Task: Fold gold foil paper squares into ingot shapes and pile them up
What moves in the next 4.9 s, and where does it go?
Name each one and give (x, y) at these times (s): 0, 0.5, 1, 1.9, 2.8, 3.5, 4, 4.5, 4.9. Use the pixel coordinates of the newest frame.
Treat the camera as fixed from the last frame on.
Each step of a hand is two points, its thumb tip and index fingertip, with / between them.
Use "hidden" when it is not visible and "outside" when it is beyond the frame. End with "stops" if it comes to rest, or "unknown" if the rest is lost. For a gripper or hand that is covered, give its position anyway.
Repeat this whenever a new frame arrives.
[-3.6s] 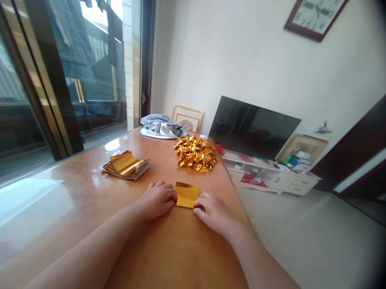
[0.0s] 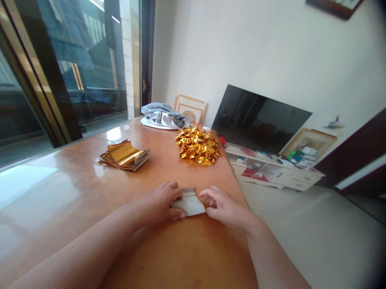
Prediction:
gold foil paper square: (188, 202) (188, 193) (188, 195) (185, 195) stops
left hand: (184, 216)/(183, 204) (190, 197)/(185, 204) (180, 196)/(183, 186) (180, 199)/(181, 201) (177, 202)/(176, 202) (178, 204)/(172, 197) (170, 198)/(172, 194) (173, 197)/(175, 203) (175, 200)/(178, 208)
right hand: (211, 211)/(200, 201) (199, 201)/(201, 208) (198, 195)/(202, 192) (186, 217)/(185, 206) stops

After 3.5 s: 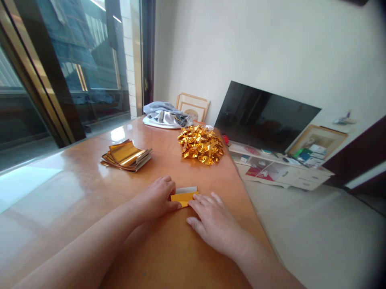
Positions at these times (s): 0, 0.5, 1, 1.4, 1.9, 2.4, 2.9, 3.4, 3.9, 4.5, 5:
left hand: (180, 206)/(174, 198) (172, 199)/(174, 195) (175, 199)/(178, 205) (178, 201)/(180, 209) (181, 204)/(183, 204) (183, 204)/(185, 206) (180, 205)/(183, 208) (178, 207)/(182, 208) (176, 203)/(182, 208) (174, 198)/(186, 201) (174, 205)/(182, 202)
right hand: (190, 220)/(188, 207) (190, 221)/(188, 207) (190, 221)/(188, 208) (190, 221)/(187, 205) (194, 225)/(191, 203) (204, 215)/(204, 202) (199, 216)/(192, 209) (196, 218)/(187, 212) (191, 221)/(184, 216) (182, 223)/(173, 218) (196, 220)/(187, 213)

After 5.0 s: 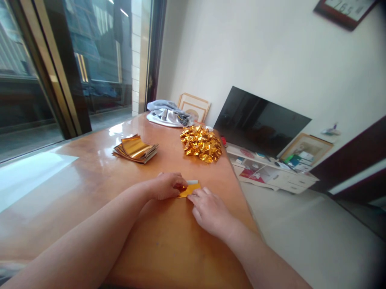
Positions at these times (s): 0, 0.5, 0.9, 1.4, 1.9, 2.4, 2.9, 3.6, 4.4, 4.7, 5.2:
gold foil paper square: (189, 189) (190, 188) (190, 188) (186, 189) (184, 189) (184, 189) (186, 189) (189, 189) (184, 188) (185, 185) (182, 187)
left hand: (178, 194)/(185, 192) (178, 193)/(185, 192) (177, 192)/(183, 194) (176, 192)/(185, 191) (182, 180)/(177, 181) (180, 183)/(176, 184) (179, 184)/(178, 183) (179, 187)/(181, 186) (182, 185)/(179, 182) (187, 182)/(180, 178) (177, 186)/(176, 181)
right hand: (197, 206)/(190, 201) (201, 202)/(192, 201) (212, 197)/(208, 201) (194, 190)/(190, 191) (193, 192)/(189, 193) (194, 191)/(189, 191) (200, 186)/(200, 173) (201, 186)/(200, 185) (194, 193)/(189, 190) (187, 197)/(183, 189) (184, 198)/(181, 199)

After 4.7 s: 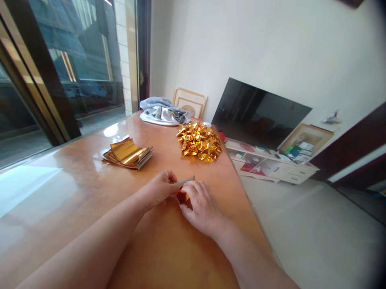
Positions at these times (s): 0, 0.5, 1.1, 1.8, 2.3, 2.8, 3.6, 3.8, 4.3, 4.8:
left hand: (185, 188)/(177, 184) (176, 192)/(174, 187) (164, 201)/(171, 203) (169, 201)/(170, 202) (170, 199)/(170, 201) (171, 197)/(170, 200) (171, 194)/(169, 198) (172, 194)/(169, 198) (172, 196)/(169, 198) (167, 195)/(169, 197)
right hand: (186, 205)/(182, 197) (183, 206)/(180, 207) (182, 204)/(179, 206) (182, 197)/(183, 201) (185, 195)/(186, 201) (184, 195)/(188, 200) (185, 194)/(188, 200) (185, 194)/(188, 200) (184, 195)/(188, 200) (184, 195)/(187, 197)

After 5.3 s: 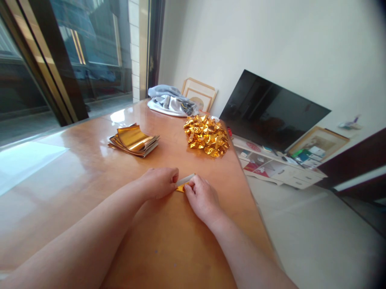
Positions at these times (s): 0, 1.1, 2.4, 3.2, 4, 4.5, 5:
gold foil paper square: (183, 184) (187, 185) (189, 184) (191, 185) (188, 185) (188, 185) (193, 188)
left hand: (176, 186)/(174, 185) (177, 185)/(186, 188) (176, 185)/(187, 188) (188, 190)/(184, 186) (175, 185)/(176, 181) (176, 184)/(176, 183) (181, 180)/(181, 179)
right hand: (189, 187)/(191, 189) (196, 193)/(192, 189) (199, 192)/(191, 190) (195, 201)/(189, 202) (196, 200)/(188, 200) (202, 188)/(196, 186) (202, 183)/(200, 181)

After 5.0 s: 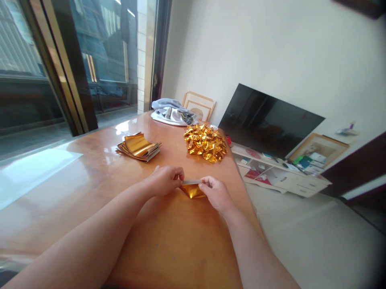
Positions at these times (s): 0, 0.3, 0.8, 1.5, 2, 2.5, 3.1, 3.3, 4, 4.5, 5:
left hand: (181, 182)/(181, 182) (181, 181)/(184, 180) (191, 201)/(190, 192) (191, 198)/(189, 194) (192, 201)/(189, 194) (191, 199)/(194, 190) (195, 192)/(196, 189) (192, 193)/(195, 193) (192, 196)/(195, 195) (195, 197)/(193, 199) (193, 191)/(190, 195)
right hand: (200, 185)/(199, 183) (201, 187)/(203, 186) (200, 186)/(204, 186) (204, 197)/(197, 193) (201, 192)/(201, 196) (205, 191)/(207, 196) (206, 188)/(210, 194) (206, 191)/(209, 197) (207, 201)/(201, 199) stops

